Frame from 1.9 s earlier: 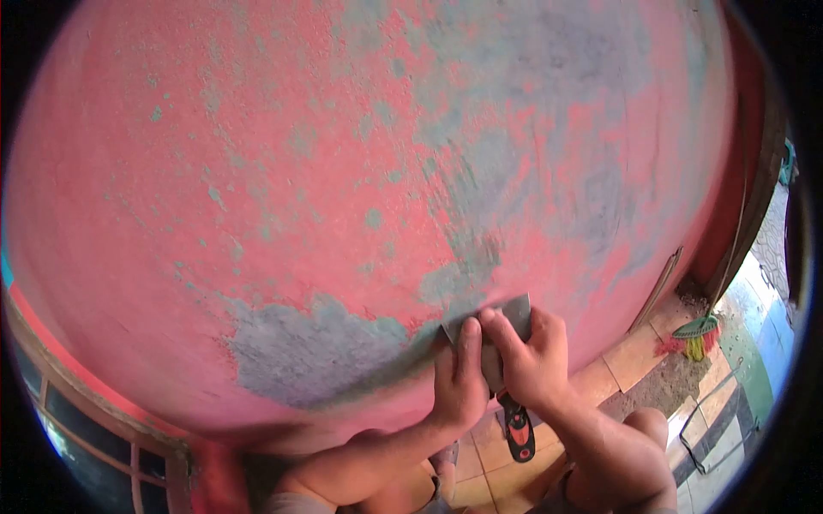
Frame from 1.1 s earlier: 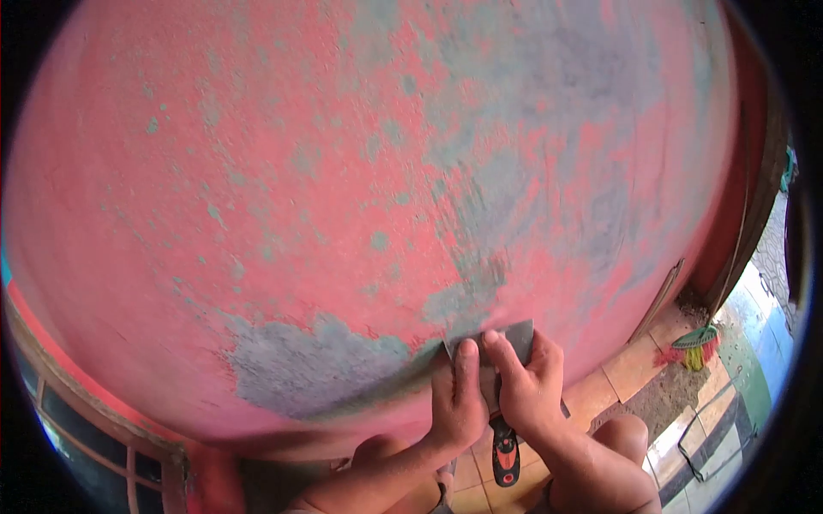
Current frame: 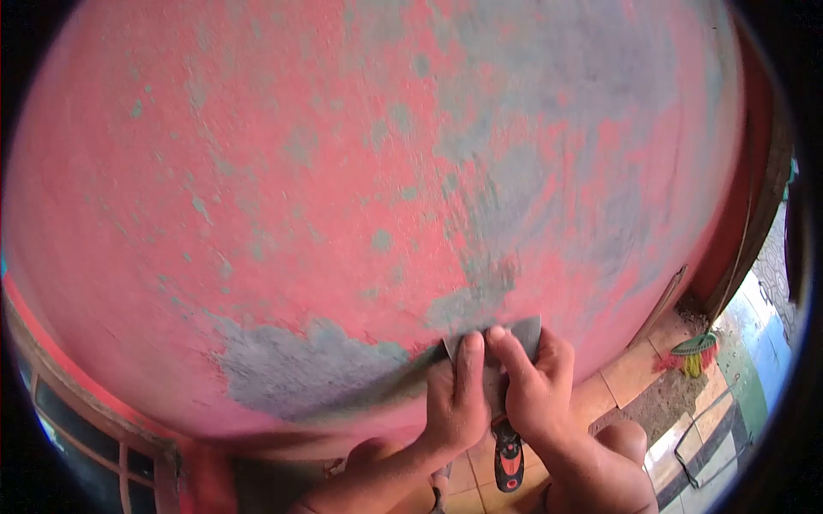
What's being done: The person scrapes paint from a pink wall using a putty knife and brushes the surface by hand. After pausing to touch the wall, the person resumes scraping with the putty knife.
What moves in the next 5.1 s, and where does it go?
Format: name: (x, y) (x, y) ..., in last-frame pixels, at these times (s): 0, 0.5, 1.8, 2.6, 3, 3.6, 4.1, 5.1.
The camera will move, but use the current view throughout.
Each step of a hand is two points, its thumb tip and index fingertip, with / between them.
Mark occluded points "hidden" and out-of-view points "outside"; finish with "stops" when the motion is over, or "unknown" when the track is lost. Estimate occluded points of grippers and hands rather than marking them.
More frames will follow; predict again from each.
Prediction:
putty knife with black and orange handle: (499, 393) (499, 398) (505, 397) (500, 402) (499, 398) (501, 391) (480, 408) (478, 414)
left hand: (468, 339)/(498, 357) (473, 340)/(496, 359) (471, 339)/(497, 361) (470, 338)/(499, 353) (468, 343)/(493, 352) (472, 333)/(498, 349) (450, 371)/(478, 381) (439, 358)/(477, 379)
right hand: (499, 329)/(496, 345) (502, 335)/(498, 348) (506, 336)/(504, 350) (501, 336)/(498, 349) (496, 338)/(497, 356) (504, 326)/(504, 343) (474, 385)/(479, 379) (478, 374)/(473, 381)

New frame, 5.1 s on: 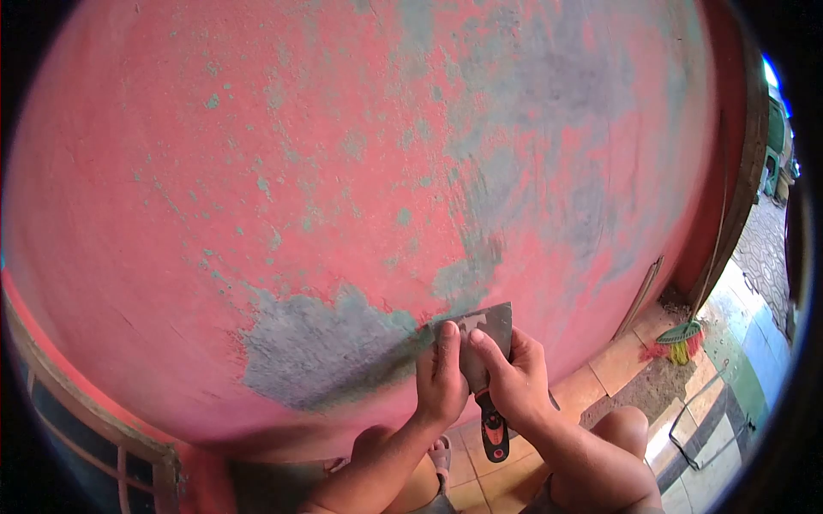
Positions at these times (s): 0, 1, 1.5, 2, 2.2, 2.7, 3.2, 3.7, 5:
putty knife with black and orange handle: (480, 373) (483, 370) (495, 365) (486, 376) (481, 372) (479, 367) (480, 364) (480, 362) (473, 365)
left hand: (443, 325)/(475, 344) (449, 326)/(475, 340) (463, 313)/(486, 339) (456, 328)/(480, 350) (445, 324)/(477, 343) stops
right hand: (477, 334)/(472, 346) (471, 314)/(469, 335) (485, 307)/(480, 329) (482, 322)/(475, 347) (476, 320)/(470, 343) (474, 313)/(472, 336) (474, 312)/(470, 330) (474, 308)/(471, 330) (469, 312)/(466, 329)

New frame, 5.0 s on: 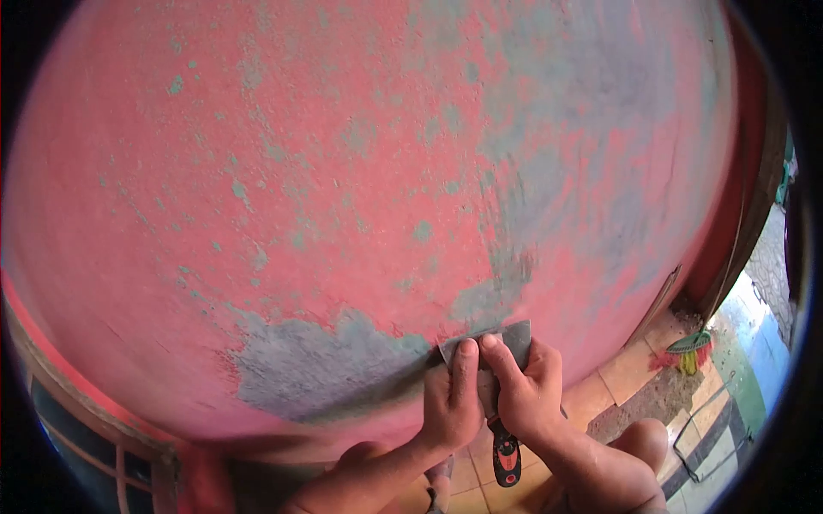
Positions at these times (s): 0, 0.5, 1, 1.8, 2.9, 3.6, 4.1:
putty knife with black and orange handle: (492, 394) (492, 398) (503, 393) (508, 395) (511, 396) (507, 391) (499, 396)
left hand: (464, 344)/(494, 356) (468, 344)/(496, 367) (483, 339)/(504, 359) (485, 338)/(506, 363) (491, 336)/(509, 358) (482, 334)/(504, 357) (474, 339)/(498, 360)
right hand: (491, 336)/(486, 353) (494, 344)/(489, 362) (509, 335)/(502, 355) (513, 336)/(505, 351) (515, 335)/(509, 347) (511, 333)/(507, 345) (505, 337)/(499, 348)

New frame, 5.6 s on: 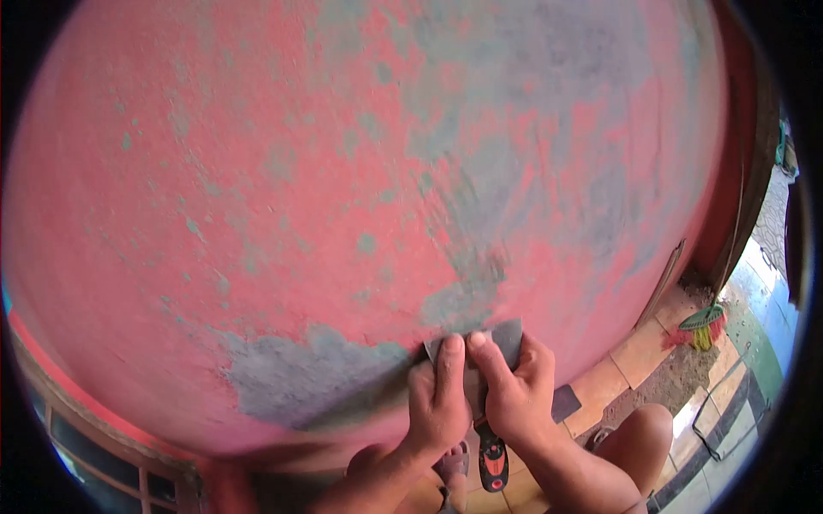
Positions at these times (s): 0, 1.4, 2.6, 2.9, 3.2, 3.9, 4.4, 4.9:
putty knife with black and orange handle: (482, 397) (479, 406) (476, 411) (469, 411) (469, 409) (469, 406) (478, 408) (480, 406)
left hand: (449, 342)/(478, 354) (438, 352)/(471, 353) (441, 352)/(470, 372) (433, 355)/(471, 365) (438, 358)/(468, 373) (437, 352)/(470, 361) (446, 345)/(477, 361) (452, 342)/(483, 366)
right hand: (480, 337)/(479, 348) (469, 349)/(470, 359) (477, 355)/(475, 366) (468, 352)/(467, 362) (466, 352)/(466, 363) (469, 348)/(469, 358) (478, 343)/(478, 354) (487, 342)/(485, 354)

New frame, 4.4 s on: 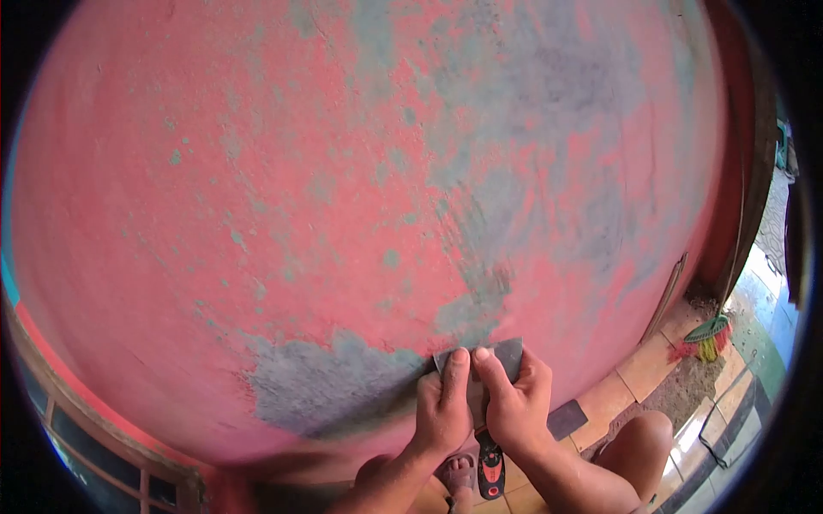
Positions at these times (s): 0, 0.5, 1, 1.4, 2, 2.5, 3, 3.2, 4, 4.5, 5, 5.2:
putty knife with black and orange handle: (485, 410) (487, 408) (492, 406) (513, 401) (640, 349) (644, 356) (642, 346) (641, 348) (635, 350) (627, 357) stops
left hand: (456, 352)/(484, 368) (462, 350)/(489, 372) (467, 345)/(490, 374) (475, 372)/(488, 393) (491, 391)/(505, 355) (427, 372)/(392, 337) (352, 387)/(289, 362) (329, 395)/(266, 371) (302, 408)/(245, 389) (301, 410)/(246, 392) (401, 413)/(360, 381) (461, 413)/(465, 381)
right hand: (485, 350)/(485, 360) (493, 348)/(491, 360) (496, 346)/(494, 358) (518, 341)/(512, 353) (650, 283)/(641, 290) (651, 297)/(646, 302) (647, 287)/(638, 298) (645, 287)/(637, 299) (638, 294)/(631, 305) (630, 303)/(626, 311) (629, 301)/(625, 311) (624, 300)/(621, 311)

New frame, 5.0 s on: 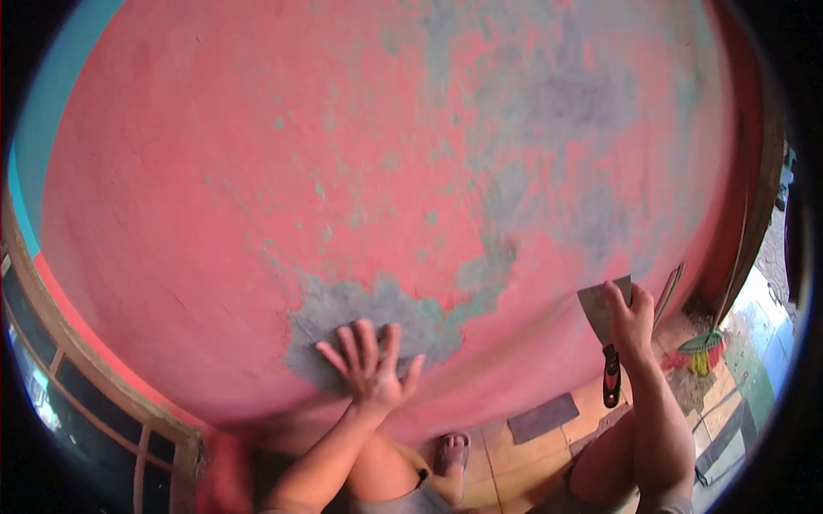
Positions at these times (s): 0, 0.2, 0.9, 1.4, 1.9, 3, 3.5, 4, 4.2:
putty knife with black and orange handle: (610, 334) (606, 333) (608, 333) (610, 332) (610, 332) (498, 353) (496, 355) (497, 355) (500, 345)
left hand: (418, 358)/(390, 323) (466, 370)/(473, 339) (488, 366)/(497, 336) (466, 350)/(469, 320) (444, 340)/(432, 311) (480, 314)/(503, 331) (473, 305)/(500, 316) (479, 306)/(496, 325) (483, 295)/(503, 314)
right hand: (611, 285)/(610, 295) (607, 283)/(607, 295) (608, 282)/(607, 296) (611, 280)/(610, 297) (612, 281)/(611, 295) (503, 305)/(492, 318) (500, 307)/(490, 323) (501, 304)/(493, 319) (503, 296)/(495, 311)

